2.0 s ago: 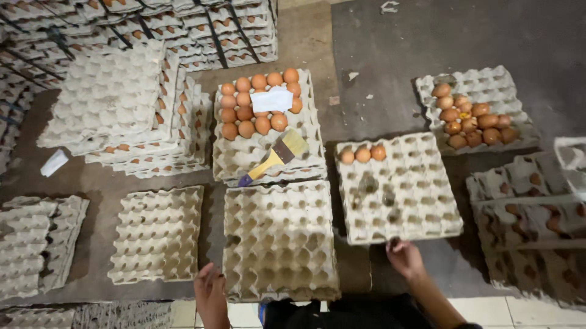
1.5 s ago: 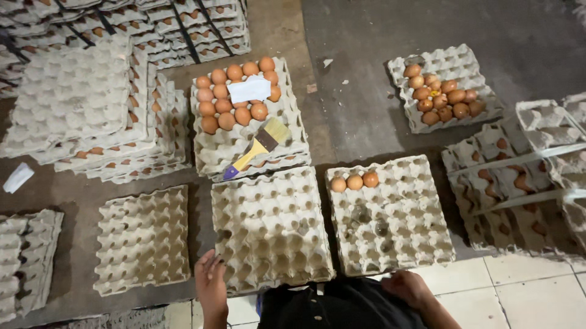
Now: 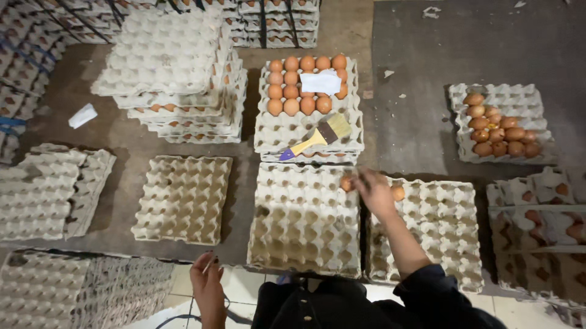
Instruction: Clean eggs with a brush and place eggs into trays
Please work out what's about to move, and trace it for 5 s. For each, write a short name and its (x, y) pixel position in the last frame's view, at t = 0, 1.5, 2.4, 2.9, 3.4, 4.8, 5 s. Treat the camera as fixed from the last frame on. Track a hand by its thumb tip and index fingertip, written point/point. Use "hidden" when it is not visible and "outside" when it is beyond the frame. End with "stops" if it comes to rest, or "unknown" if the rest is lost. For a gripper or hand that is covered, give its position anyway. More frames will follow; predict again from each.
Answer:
stained cardboard egg tray: (425, 233) (425, 233) (425, 233) (424, 233) (448, 187) (401, 134) (401, 134)
light brown egg: hidden (379, 190) (348, 217) stops
left hand: (213, 266)/(209, 261) (228, 262)/(225, 253) (248, 241)/(245, 232) (256, 231)/(255, 222) (249, 239)/(245, 230) (265, 237)/(262, 227) (260, 239)/(257, 229)
right hand: (359, 189)/(361, 175) (373, 202)/(380, 188) (395, 251)/(410, 242) (402, 278)/(402, 276) (441, 234)/(439, 225) (396, 256)/(401, 250) (393, 253)/(401, 254)

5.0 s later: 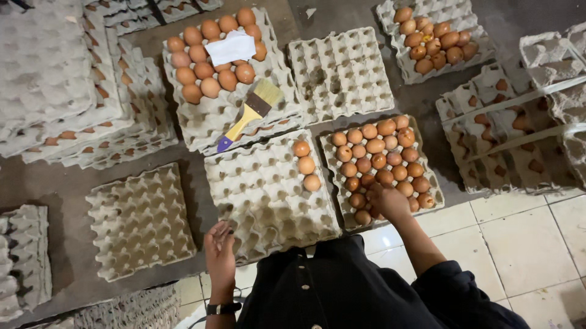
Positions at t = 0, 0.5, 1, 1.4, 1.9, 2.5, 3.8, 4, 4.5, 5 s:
broken egg with exposed yolk: hidden hidden (371, 193) (328, 216) (298, 238) (293, 248) (280, 288) (283, 290) (282, 278) (330, 223)
left hand: (229, 239)/(224, 229) (225, 246)/(221, 237) (223, 250)/(219, 241) (306, 250)/(303, 217) (297, 261)/(292, 234) (288, 269)/(281, 247) (279, 320)/(260, 294) (281, 318)/(264, 293) (280, 312)/(266, 278) (325, 245)/(320, 217)
right hand: (368, 197)/(375, 196) (372, 199)/(373, 201) (376, 203)/(378, 189) (337, 225)/(336, 213) (308, 257)/(308, 247) (307, 261)/(305, 248) (301, 297)/(294, 290) (303, 298)/(296, 290) (310, 290)/(297, 274) (326, 242)/(330, 214)

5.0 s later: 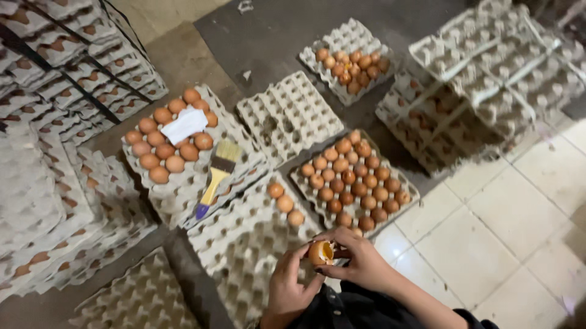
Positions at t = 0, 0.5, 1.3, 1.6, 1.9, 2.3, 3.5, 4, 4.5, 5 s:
broken egg with exposed yolk: (321, 253) (380, 151) (393, 143) (384, 136) (379, 134) (369, 129) (356, 95) (377, 71) (348, 58) (293, 65)
tray of cracked eggs: (349, 61) (349, 61) (351, 63) (353, 57) (345, 57) (333, 74) (306, 96) (322, 86) (317, 101) (288, 109)
left hand: (323, 275)/(309, 251) (344, 169)/(342, 160) (332, 87)/(342, 93) (334, 74)/(342, 79) (326, 73)/(329, 76) (304, 94)/(309, 98) (275, 136)/(282, 130) (322, 147)/(310, 132) (262, 149)/(268, 136) (274, 151)/(266, 154)
right hand: (321, 271)/(316, 244) (381, 166)/(379, 149) (389, 159)/(391, 142) (384, 152)/(383, 140) (376, 151)/(378, 136) (369, 145)/(368, 130) (374, 92)/(378, 76) (382, 75)/(355, 83) (358, 68)/(342, 81) (311, 76)/(307, 85)

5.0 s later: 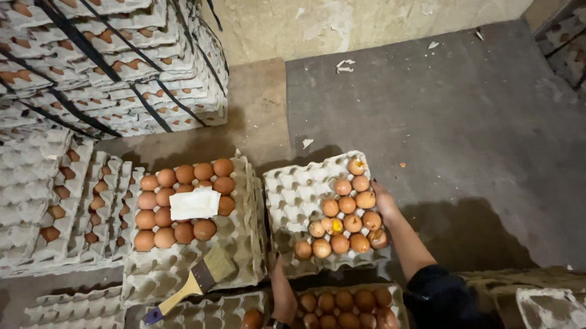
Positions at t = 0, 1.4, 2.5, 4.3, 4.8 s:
broken egg with exposed yolk: (356, 166) (361, 177) (364, 181) stops
tray of cracked eggs: (324, 214) (327, 218) (332, 220) (334, 226) (334, 226)
left hand: (280, 260)/(274, 251) (288, 266)/(277, 251) (282, 232)/(278, 223) outside outside
right hand: (372, 185)/(364, 189) (373, 258)/(392, 245) (339, 244)/(335, 233) unknown

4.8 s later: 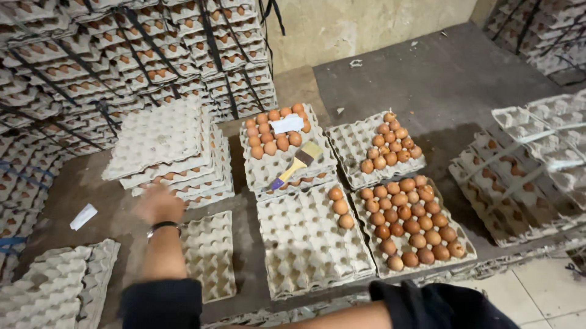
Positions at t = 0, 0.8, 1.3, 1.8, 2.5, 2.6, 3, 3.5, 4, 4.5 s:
brown egg: (410, 260) (411, 257) (410, 261) (397, 235) (350, 239) (349, 239) (354, 241) stops
pale tan egg: (396, 263) (396, 263) (396, 263) (396, 263) (396, 263) (397, 264) (395, 266) (390, 241) (382, 244) (357, 253)
left hand: (178, 194)/(173, 189) (228, 250)/(223, 236) (309, 240)/(305, 235) (402, 249)/(387, 231) (358, 250)/(343, 235) (354, 252)/(343, 236) (358, 252)/(349, 239) (385, 260)/(384, 233) (397, 255)/(381, 239) (363, 264)/(352, 247)

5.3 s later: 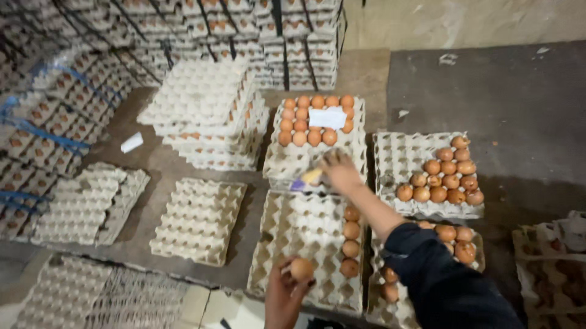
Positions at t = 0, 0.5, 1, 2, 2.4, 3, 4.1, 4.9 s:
pale tan egg: (301, 269) (337, 256) (362, 262) (352, 262) (354, 277) (350, 288) (345, 284) hidden
paintbrush with purple-tipped handle: (314, 175) (384, 234) (437, 264) (435, 288) (424, 274) (483, 301) outside (485, 311)
left hand: (311, 283)/(295, 265) (339, 269)/(333, 252) (367, 280)/(361, 255) (361, 295)/(361, 252) (360, 296)/(348, 247) (350, 303)/(362, 289) (394, 297)/(397, 289) (393, 317)/(388, 294)
right hand: (323, 179)/(315, 167) (373, 245)/(374, 233) (414, 268)/(416, 255) (413, 292)/(415, 282) (407, 283)/(405, 272) (462, 308)/(470, 319) outside (458, 315)/(468, 305)

